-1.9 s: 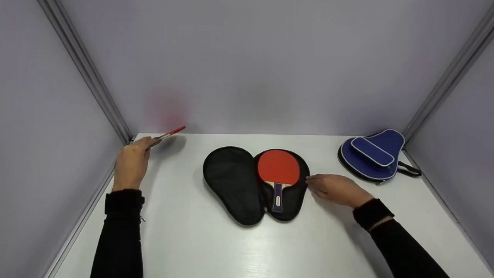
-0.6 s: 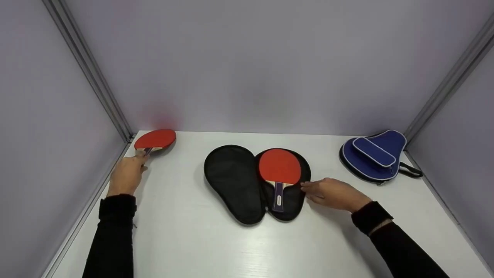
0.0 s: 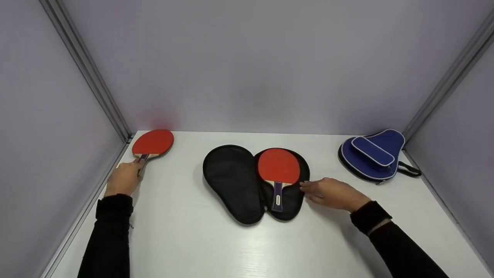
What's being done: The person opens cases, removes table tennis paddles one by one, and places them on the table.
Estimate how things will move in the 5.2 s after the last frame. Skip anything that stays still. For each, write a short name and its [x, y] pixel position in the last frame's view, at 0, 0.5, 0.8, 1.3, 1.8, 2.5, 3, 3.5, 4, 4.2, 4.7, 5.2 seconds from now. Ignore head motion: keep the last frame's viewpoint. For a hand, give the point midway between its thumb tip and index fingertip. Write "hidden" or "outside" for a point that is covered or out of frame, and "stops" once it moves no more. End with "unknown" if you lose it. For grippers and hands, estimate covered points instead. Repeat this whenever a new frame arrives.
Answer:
red table tennis paddle: [279, 172] [279, 172] [279, 172] [279, 172] [279, 172] [279, 172] [279, 172] [279, 172] [279, 172] [279, 169] [279, 161] [278, 154]
left hand: [145, 168] [145, 170] [148, 168] [173, 156] [211, 158] [260, 181] [273, 192] [279, 204] [280, 204] [281, 197] [281, 177] [271, 158]

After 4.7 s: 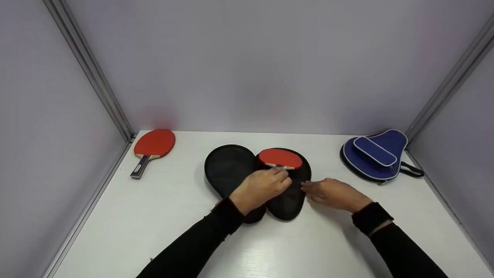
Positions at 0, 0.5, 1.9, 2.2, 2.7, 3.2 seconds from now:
red table tennis paddle: [280, 161] [279, 154] [231, 127] [220, 128] [208, 133] [199, 136]
left hand: [282, 177] [272, 158] [220, 137] [210, 137] [197, 141] [188, 146]

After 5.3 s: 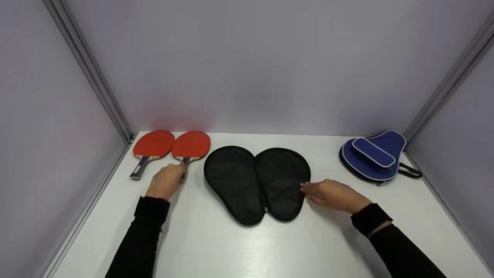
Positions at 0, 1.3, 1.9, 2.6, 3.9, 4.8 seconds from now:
black paddle case: [257, 185] [256, 186] [250, 190] [253, 190] [226, 193] [213, 195]
left hand: [186, 174] [212, 151] [228, 147] [247, 160] [224, 167] [213, 173]
right hand: [304, 192] [300, 195] [292, 201] [285, 203] [296, 196] [333, 164]

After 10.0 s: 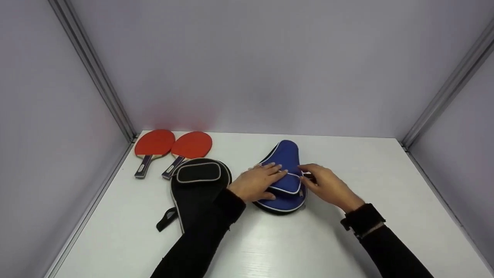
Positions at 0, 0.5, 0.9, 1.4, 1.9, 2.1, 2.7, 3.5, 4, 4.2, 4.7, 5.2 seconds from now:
blue paddle case: [281, 178] [281, 178] [279, 173] [276, 168] [275, 166] [276, 165] [276, 165] [279, 169] [284, 175] [286, 180] [293, 184] [293, 184]
left hand: [281, 183] [280, 182] [280, 177] [281, 173] [283, 170] [283, 169] [283, 168] [283, 173] [290, 181] [294, 185] [298, 190] [284, 187]
right hand: [299, 172] [309, 177] [311, 184] [306, 190] [309, 183] [310, 183] [305, 192] [313, 189] [324, 183] [325, 180] [328, 175] [326, 175]

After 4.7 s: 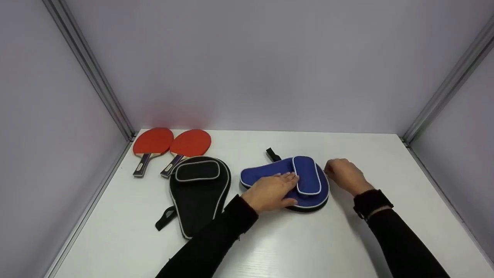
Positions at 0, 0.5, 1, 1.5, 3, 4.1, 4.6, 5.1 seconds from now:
blue paddle case: [292, 181] [292, 182] [292, 182] [290, 177] [284, 162] [284, 162] [284, 168] [287, 180]
left hand: [297, 188] [282, 184] [280, 181] [280, 177] [277, 164] [277, 166] [280, 176] [291, 193]
right hand: [327, 172] [325, 172] [326, 174] [328, 175] [317, 183] [310, 186] [318, 180] [321, 176]

